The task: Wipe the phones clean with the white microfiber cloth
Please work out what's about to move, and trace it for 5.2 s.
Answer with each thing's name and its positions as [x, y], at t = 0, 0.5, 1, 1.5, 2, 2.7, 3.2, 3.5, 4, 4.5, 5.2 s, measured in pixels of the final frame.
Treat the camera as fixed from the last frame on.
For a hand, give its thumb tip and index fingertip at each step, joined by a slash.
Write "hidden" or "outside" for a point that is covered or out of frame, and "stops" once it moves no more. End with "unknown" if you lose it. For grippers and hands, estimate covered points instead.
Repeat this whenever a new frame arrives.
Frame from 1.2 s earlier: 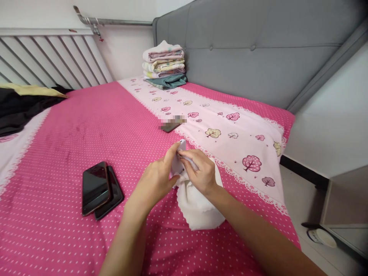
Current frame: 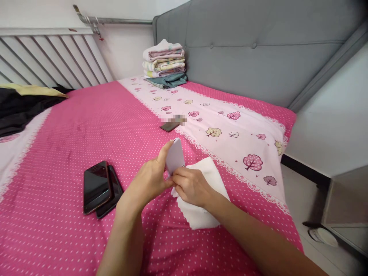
left hand: [171, 177]/[172, 142] [173, 183]/[171, 143] [193, 199]/[177, 143] [190, 197]/[173, 142] [189, 194]/[174, 142] [189, 193]/[174, 142] unknown
right hand: [176, 182]/[172, 185] [174, 182]/[167, 181] [177, 177]/[168, 171] [175, 180]/[168, 179] [172, 189]/[175, 190] stops

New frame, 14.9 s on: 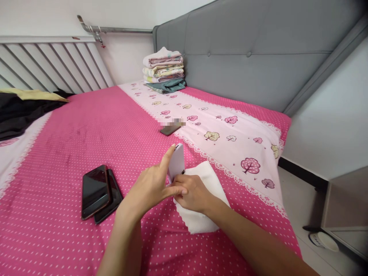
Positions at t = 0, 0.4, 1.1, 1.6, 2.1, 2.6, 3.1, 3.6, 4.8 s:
white microfiber cloth: [202, 199] [202, 199] [202, 199] [202, 199] [202, 199] [202, 199] [202, 199] [200, 203] [199, 206]
left hand: [188, 188]/[174, 146] [188, 189]/[174, 146] [188, 188]/[174, 146] [188, 189]/[174, 146] [187, 189]/[174, 146] [187, 188]/[174, 146] [187, 188]/[174, 146] [177, 189]/[171, 147] [182, 187]/[173, 146]
right hand: [176, 191]/[174, 194] [177, 191]/[174, 194] [176, 191]/[174, 194] [176, 191]/[174, 194] [176, 191]/[174, 194] [176, 191]/[174, 194] [176, 192]/[173, 194] [186, 170]/[179, 165] [181, 179]/[174, 179]

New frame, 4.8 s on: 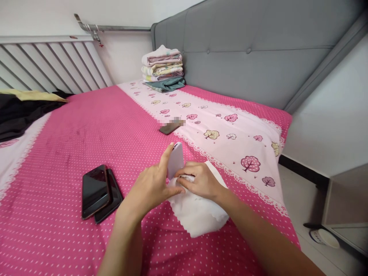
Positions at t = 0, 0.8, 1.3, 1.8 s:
left hand: [182, 186]/[172, 145] [176, 179]/[176, 147] [174, 182]/[184, 150] [173, 177]/[172, 146]
right hand: [180, 178]/[174, 178] [195, 153]/[200, 149] [193, 156]/[189, 153] [185, 169]/[181, 156]

